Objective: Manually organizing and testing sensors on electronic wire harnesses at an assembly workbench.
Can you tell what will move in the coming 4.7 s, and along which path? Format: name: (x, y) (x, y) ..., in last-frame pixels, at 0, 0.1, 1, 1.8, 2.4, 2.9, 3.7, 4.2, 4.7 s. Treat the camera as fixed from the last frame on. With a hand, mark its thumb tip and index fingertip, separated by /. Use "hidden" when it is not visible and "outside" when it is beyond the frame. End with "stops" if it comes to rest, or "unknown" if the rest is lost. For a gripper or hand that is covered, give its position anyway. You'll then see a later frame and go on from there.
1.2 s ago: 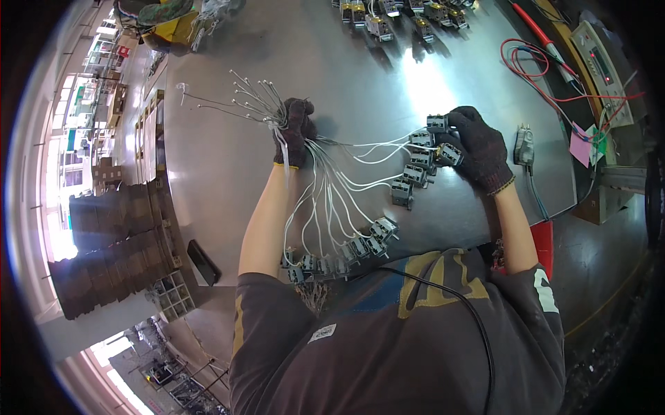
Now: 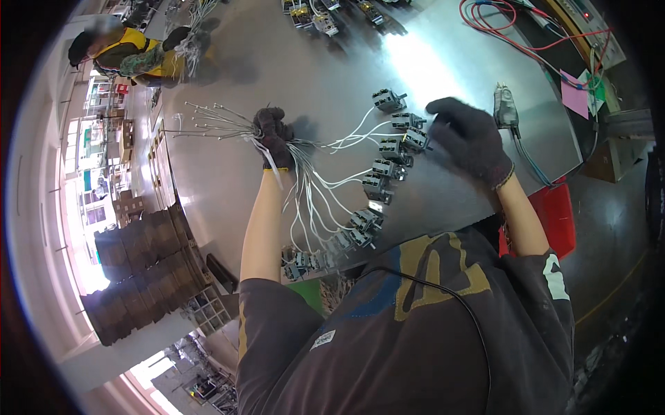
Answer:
bundle of white wire harnesses with gray sensors: (315, 176) (315, 176) (318, 180) (319, 179) (328, 171) (334, 172) (326, 178) (332, 188) (326, 173)
left hand: (265, 108)/(276, 116) (264, 108)/(276, 115) (265, 106)/(277, 113) (264, 105)/(280, 113) (254, 111)/(274, 114) (251, 119)/(269, 121) (284, 157)/(271, 145) (372, 132)/(376, 109) (366, 162)/(387, 108)
right hand: (429, 134)/(425, 111) (417, 149)/(417, 120) (420, 156)/(420, 132) (423, 178)/(413, 155) (399, 75)/(387, 51) (390, 112)/(384, 83) (409, 111)/(406, 94) (411, 129)/(416, 109) (407, 128)/(410, 105)

